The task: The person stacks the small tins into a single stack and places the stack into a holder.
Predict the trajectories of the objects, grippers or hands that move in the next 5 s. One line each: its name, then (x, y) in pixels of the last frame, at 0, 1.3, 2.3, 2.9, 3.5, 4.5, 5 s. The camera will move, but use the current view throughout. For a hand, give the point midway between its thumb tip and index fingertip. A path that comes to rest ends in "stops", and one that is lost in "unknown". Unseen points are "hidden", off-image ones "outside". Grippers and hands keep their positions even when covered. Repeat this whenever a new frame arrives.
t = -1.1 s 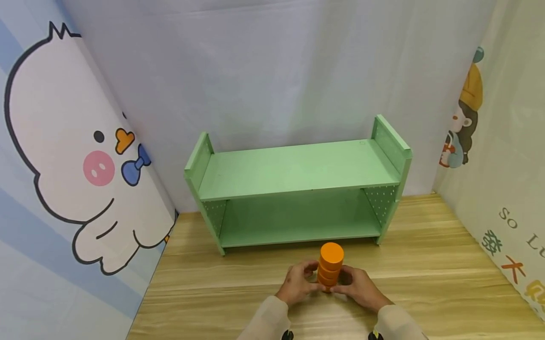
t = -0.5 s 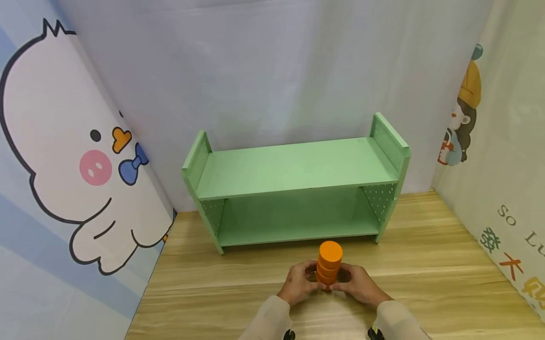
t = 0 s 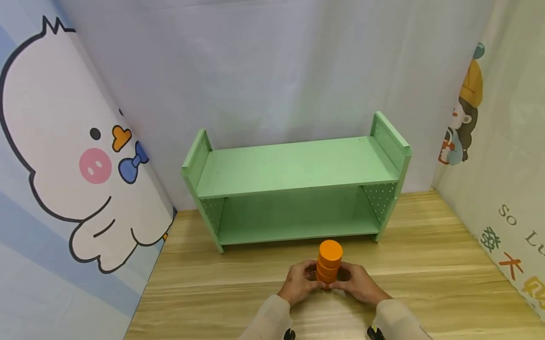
stack of orange tins: (329, 263) (325, 263) (316, 259) (315, 254) (310, 247) (307, 239) (306, 235)
left hand: (318, 267) (315, 267) (308, 264) (306, 260) (303, 255) (300, 248) (299, 245)
right hand: (321, 268) (319, 267) (311, 263) (309, 261) (306, 255) (303, 249) (302, 246)

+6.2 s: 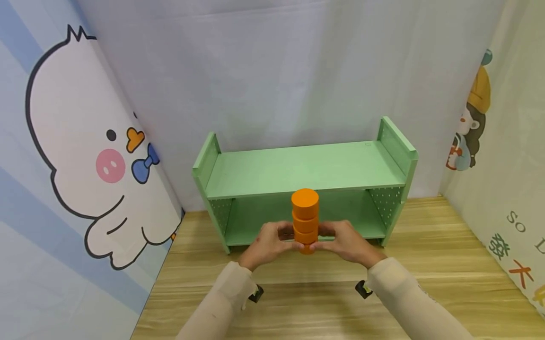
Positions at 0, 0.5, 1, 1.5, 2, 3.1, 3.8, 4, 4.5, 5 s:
stack of orange tins: (305, 221) (304, 213) (304, 204) (303, 194) (303, 184) (300, 167) (302, 161) (302, 160) (302, 155) (300, 151)
left hand: (299, 233) (298, 226) (297, 219) (296, 209) (297, 200) (295, 185) (295, 178) (295, 176) (293, 173) (292, 169)
right hand: (303, 234) (302, 227) (302, 221) (302, 211) (302, 201) (300, 186) (300, 180) (300, 178) (299, 173) (297, 170)

